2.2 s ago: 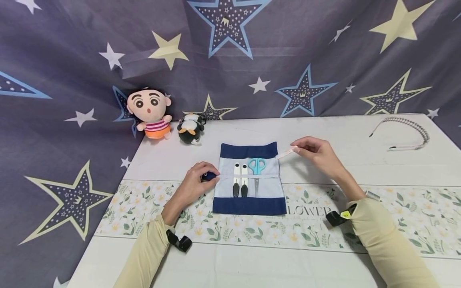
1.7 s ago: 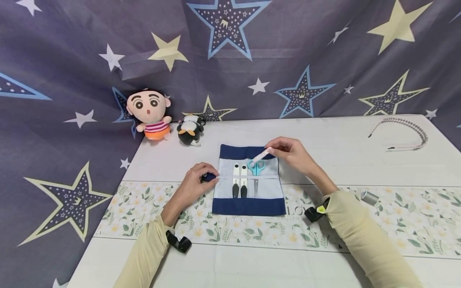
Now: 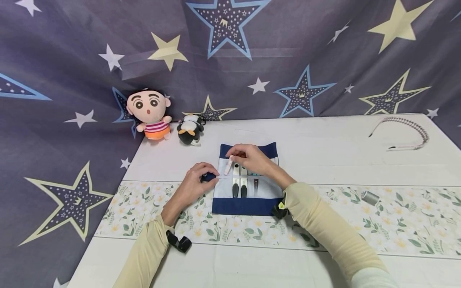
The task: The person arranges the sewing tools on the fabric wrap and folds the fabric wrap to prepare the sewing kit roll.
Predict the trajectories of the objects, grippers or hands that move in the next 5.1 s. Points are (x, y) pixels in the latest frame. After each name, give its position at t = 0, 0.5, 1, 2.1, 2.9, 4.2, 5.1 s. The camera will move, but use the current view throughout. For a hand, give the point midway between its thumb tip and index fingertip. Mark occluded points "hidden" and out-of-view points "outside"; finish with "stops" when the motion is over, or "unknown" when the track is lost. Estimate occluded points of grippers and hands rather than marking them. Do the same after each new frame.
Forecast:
small pale pink sewing tool: (228, 166) (227, 166) (226, 166) (223, 169) (224, 171) (221, 175) (222, 176)
right hand: (224, 157) (223, 157) (222, 157) (218, 162) (220, 161) (216, 167) (216, 169)

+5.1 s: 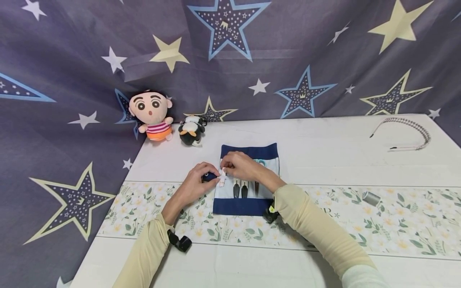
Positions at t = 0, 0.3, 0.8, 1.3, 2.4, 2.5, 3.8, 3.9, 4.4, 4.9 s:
silver metal thimble: (372, 198) (372, 198) (372, 198) (372, 198) (372, 198) (372, 198) (370, 193) (367, 190) (337, 178) (307, 173)
left hand: (215, 178) (215, 178) (216, 177) (218, 173) (246, 174) (249, 174) (255, 173) (256, 173) (260, 176) (261, 177)
right hand: (217, 169) (217, 170) (221, 164) (247, 158) (340, 166) (346, 169) (364, 193) (363, 191) (334, 179) (305, 172)

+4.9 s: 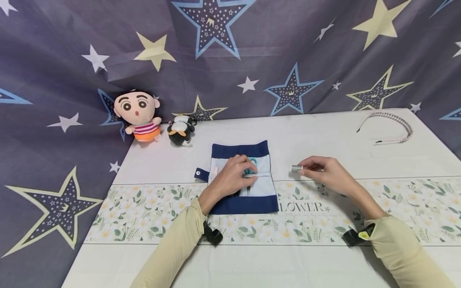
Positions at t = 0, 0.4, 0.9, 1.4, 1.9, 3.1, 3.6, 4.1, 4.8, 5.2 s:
silver metal thimble: (297, 170) (283, 167) (273, 166) (265, 166) (262, 166) (261, 167) (261, 169) stops
right hand: (295, 169) (281, 166) (269, 163) (261, 162) (257, 164) (258, 167) (256, 167) (256, 169) (256, 170) (255, 167)

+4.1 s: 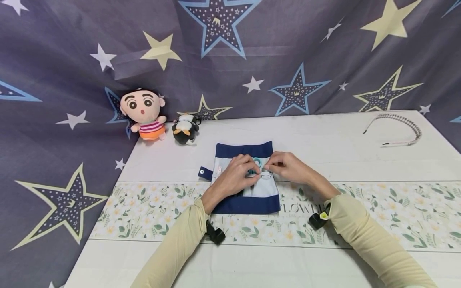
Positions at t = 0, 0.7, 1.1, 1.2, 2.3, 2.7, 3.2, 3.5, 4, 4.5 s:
navy and light blue fabric wrap: (245, 178) (245, 178) (245, 178) (245, 178) (244, 178) (244, 178) (244, 178) (244, 178) (243, 176) (254, 172)
small pale pink sewing tool: (218, 172) (218, 172) (218, 172) (218, 172) (218, 172) (218, 172) (218, 172) (218, 172) (221, 170) (239, 155)
silver metal thimble: (265, 170) (265, 172) (265, 172) (265, 172) (266, 173) (266, 173) (266, 173) (266, 173) (266, 175) (270, 184)
left hand: (255, 175) (255, 176) (253, 176) (252, 178) (209, 207) (204, 209) (205, 211) (205, 211) (202, 200) (207, 172)
right hand: (260, 169) (260, 171) (260, 167) (260, 166) (264, 144) (262, 141) (261, 142) (261, 142) (269, 145) (290, 161)

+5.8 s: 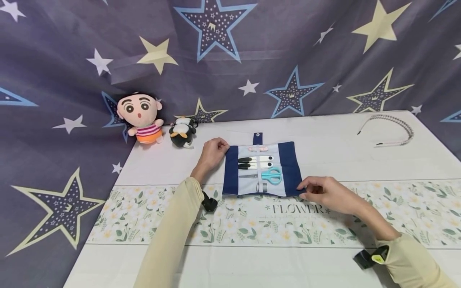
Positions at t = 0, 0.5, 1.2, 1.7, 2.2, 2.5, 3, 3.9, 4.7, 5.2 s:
left hand: (224, 146) (224, 147) (228, 195) (223, 194) (222, 186) (222, 177) (223, 171) (227, 180) (224, 180) (223, 176)
right hand: (294, 193) (293, 193) (291, 193) (293, 192) (293, 186) (292, 179) (290, 171) (289, 170) (286, 178) (289, 174)

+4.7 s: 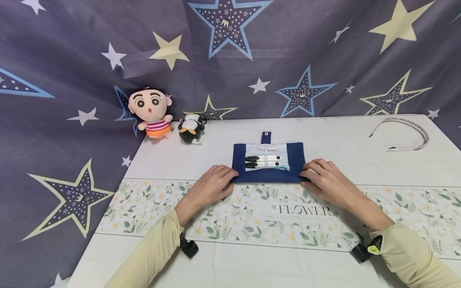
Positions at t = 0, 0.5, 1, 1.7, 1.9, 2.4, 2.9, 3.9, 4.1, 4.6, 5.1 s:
left hand: (232, 178) (231, 174) (230, 164) (231, 164) (231, 161) stops
right hand: (294, 179) (298, 175) (295, 164) (295, 160) (296, 160) (297, 160) (296, 160) (280, 145) (272, 141) (265, 139) (262, 140)

